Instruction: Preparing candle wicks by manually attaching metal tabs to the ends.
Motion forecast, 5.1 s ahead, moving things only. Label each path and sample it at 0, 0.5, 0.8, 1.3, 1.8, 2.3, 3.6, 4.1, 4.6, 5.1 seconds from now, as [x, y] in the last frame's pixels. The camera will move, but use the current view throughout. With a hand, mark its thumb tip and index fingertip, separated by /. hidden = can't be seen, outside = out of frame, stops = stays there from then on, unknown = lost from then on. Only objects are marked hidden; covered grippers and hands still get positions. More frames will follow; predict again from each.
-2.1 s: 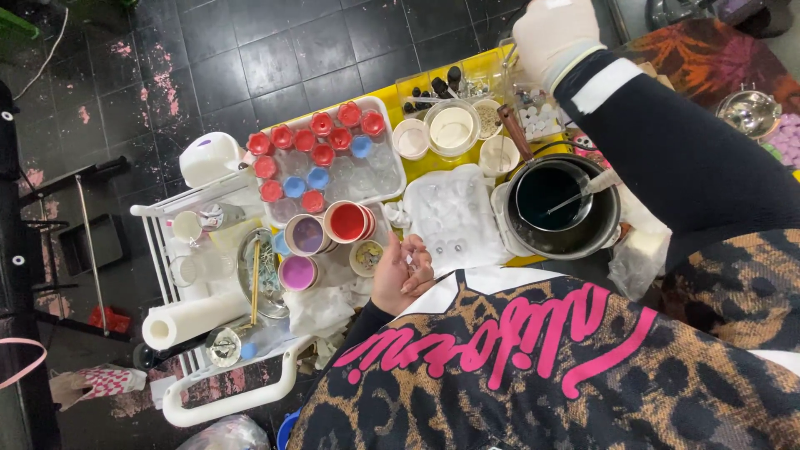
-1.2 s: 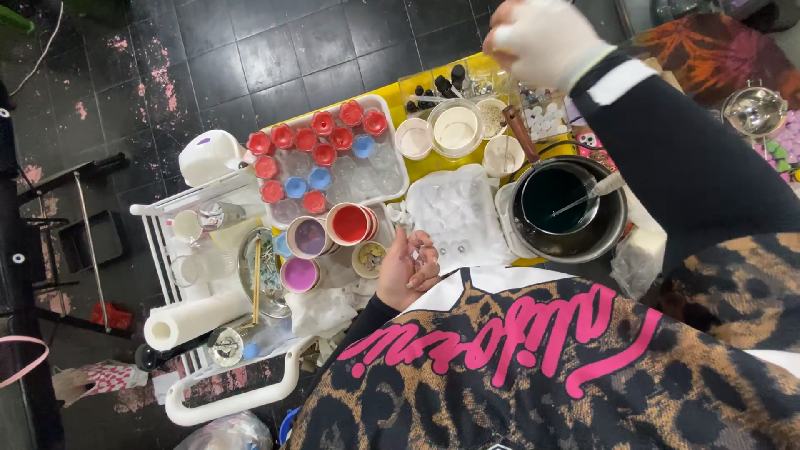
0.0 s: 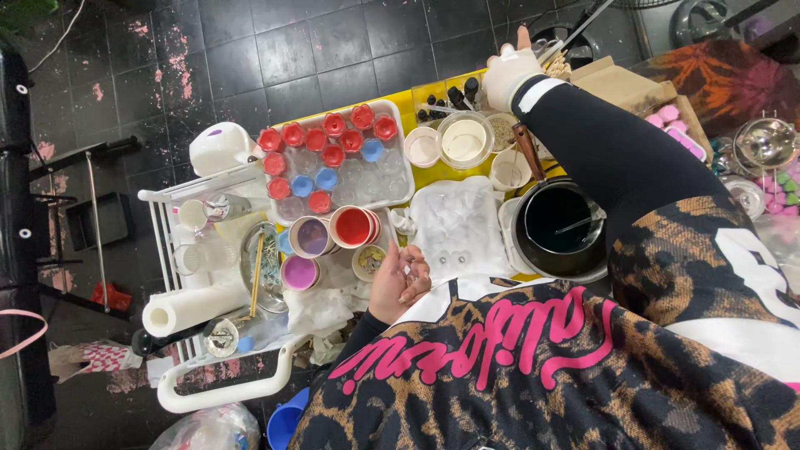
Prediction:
small clear plastic candle mold: [408, 270] [408, 269] [408, 267] [404, 280] [397, 275] [404, 283] [435, 304] [437, 306] [431, 293] [430, 291]
short thin candle wick: hidden hidden hidden [518, 109] hidden hidden [460, 276] [453, 282] [432, 305] [430, 300]
left hand: [391, 242]/[416, 259] [392, 240]/[417, 258] [392, 237]/[415, 256] [388, 250]/[411, 269] [386, 243]/[407, 263] [395, 251]/[414, 273] [439, 263]/[461, 281] [445, 273]/[462, 285] [414, 250]/[448, 278] [416, 249]/[446, 277]
right hand: [495, 95]/[496, 85] [500, 93]/[497, 83] [496, 82]/[498, 74] [516, 88]/[527, 79] [481, 283]/[476, 277] [502, 270]/[503, 261] [478, 285]/[474, 278] [460, 294]/[462, 282] [445, 311]/[443, 307] [440, 305]/[439, 301]

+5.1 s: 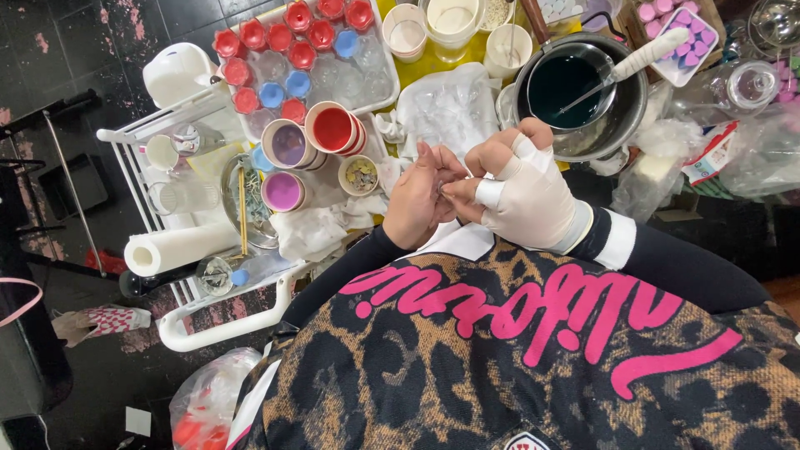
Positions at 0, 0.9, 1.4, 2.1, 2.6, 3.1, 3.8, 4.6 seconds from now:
left hand: [418, 142]/[456, 172] [421, 144]/[457, 171] [415, 148]/[452, 172] [398, 163]/[431, 153] [402, 160]/[436, 157] [404, 157]/[436, 157] [454, 153]/[457, 151] [478, 139]/[468, 136]
right hand: [452, 198]/[451, 191] [455, 201]/[454, 189] [452, 202]/[449, 192] [449, 190]/[450, 174] [452, 187]/[456, 179] [451, 186]/[451, 177] [512, 175]/[526, 168] [501, 182]/[506, 178]

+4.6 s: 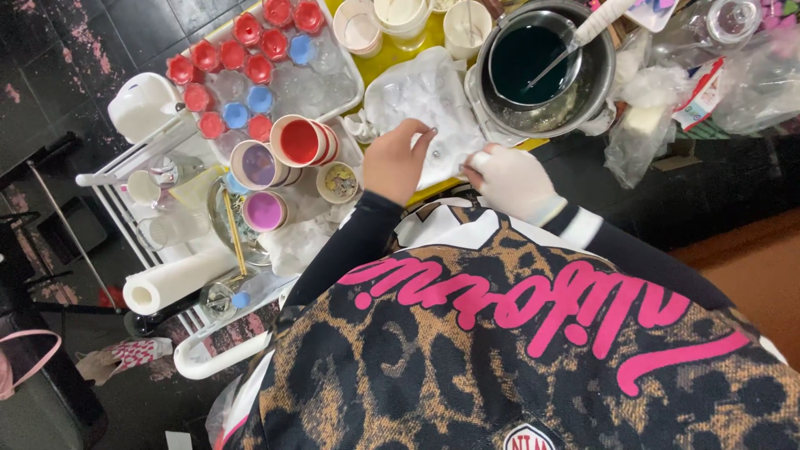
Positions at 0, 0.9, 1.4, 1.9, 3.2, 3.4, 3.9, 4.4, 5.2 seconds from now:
left hand: [433, 134]/[424, 132] [395, 169]/[389, 167] [384, 176]/[377, 176] [402, 155]/[394, 156] [316, 174]/[361, 183] [313, 175]/[358, 184] [311, 172]/[357, 182] [316, 171]/[362, 182] [304, 180]/[351, 185]
right hand: [464, 173]/[470, 168] [459, 148]/[458, 143] [421, 142]/[419, 140] [435, 135]/[431, 128] [439, 184]/[447, 172] [437, 185]/[450, 173] [444, 176]/[455, 160] [455, 185]/[451, 143] [456, 185]/[434, 156]

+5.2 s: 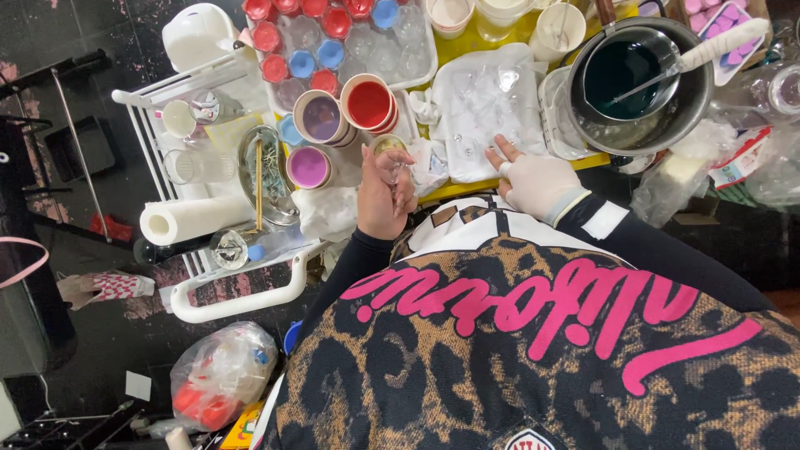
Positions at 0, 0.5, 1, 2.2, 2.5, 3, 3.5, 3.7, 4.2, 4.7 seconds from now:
small clear plastic candle mold: [398, 172] [373, 176] [324, 204] [331, 205] [336, 206] [345, 205] hidden hidden hidden hidden
small yellow adhesive wick tab: hidden hidden hidden hidden hidden [383, 140] [417, 161] [431, 158] [440, 167] [437, 170]
left hand: [362, 147]/[407, 163] [335, 155]/[380, 164] [297, 191]/[338, 193] [307, 178]/[339, 197] [312, 179]/[343, 199] [323, 179]/[349, 194] [402, 161]/[418, 168] [423, 162]/[434, 164] [431, 166]/[438, 174] [425, 166]/[433, 174]
right hand: [506, 187]/[489, 153] [490, 164]/[479, 142] [385, 153]/[387, 141] [387, 149]/[387, 135] [384, 143]/[384, 134] [385, 143]/[388, 136] [423, 163]/[425, 163] [439, 159]/[442, 158] [447, 175]/[448, 156] [454, 185]/[457, 171]

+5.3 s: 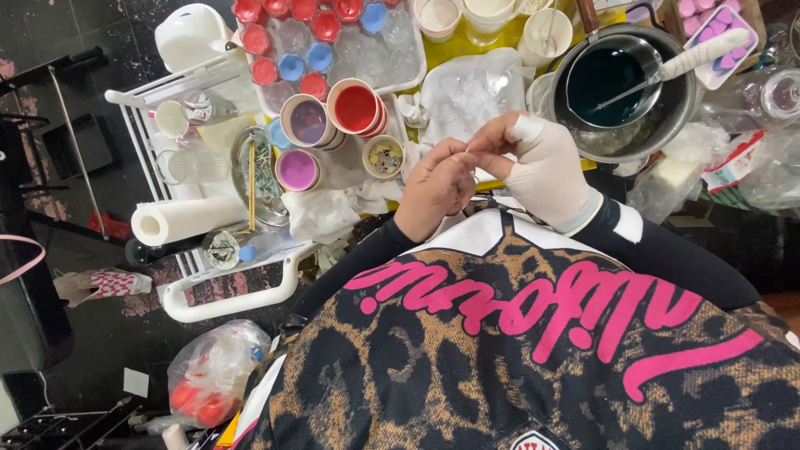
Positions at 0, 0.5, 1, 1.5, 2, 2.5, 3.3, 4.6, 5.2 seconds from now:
small clear plastic candle mold: hidden [444, 168] [443, 156] [450, 187] hidden hidden [450, 181] hidden [446, 182]
small yellow adhesive wick tab: [466, 151] [454, 167] [444, 180] hidden hidden hidden hidden hidden hidden
left hand: [459, 157]/[469, 162] [430, 134]/[461, 141] [428, 129]/[460, 140] [419, 134]/[473, 166] [423, 141]/[492, 170] [425, 140]/[492, 156] [414, 137]/[476, 169] [415, 143]/[481, 165] [405, 137]/[471, 163]
right hand: [470, 158]/[477, 151] [479, 141]/[486, 135] [472, 183]/[457, 183] [469, 193]/[467, 174] [471, 189]/[469, 175] [474, 175]/[473, 176] [483, 180]/[477, 167] [468, 172]/[470, 174] [474, 198]/[464, 179]

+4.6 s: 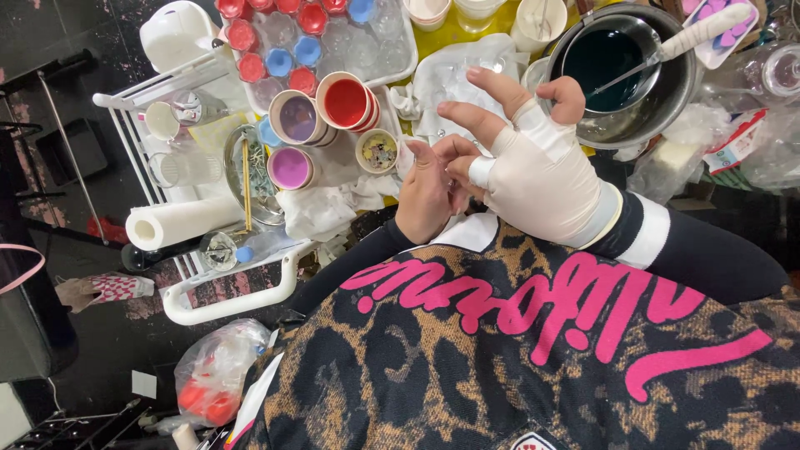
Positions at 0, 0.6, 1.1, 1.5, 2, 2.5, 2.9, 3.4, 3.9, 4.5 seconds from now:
small clear plastic candle mold: hidden [443, 179] [450, 183] [449, 179] [445, 184] hidden hidden hidden [436, 160] [428, 167]
left hand: [410, 140]/[479, 160] [400, 135]/[468, 159] [428, 135]/[474, 185] [424, 138]/[477, 178] [416, 151]/[468, 171] [419, 151]/[471, 172] [415, 150]/[471, 171] [416, 151]/[471, 172] [399, 131]/[454, 137] [397, 143]/[446, 147]
right hand: [464, 169]/[466, 171] [471, 195]/[460, 176] [483, 195]/[483, 204] [484, 197]/[483, 206] [474, 189]/[465, 177] [460, 161]/[449, 154] [453, 167]/[447, 158] [460, 164]/[451, 147] [466, 202]/[468, 192] [463, 178]/[463, 166]

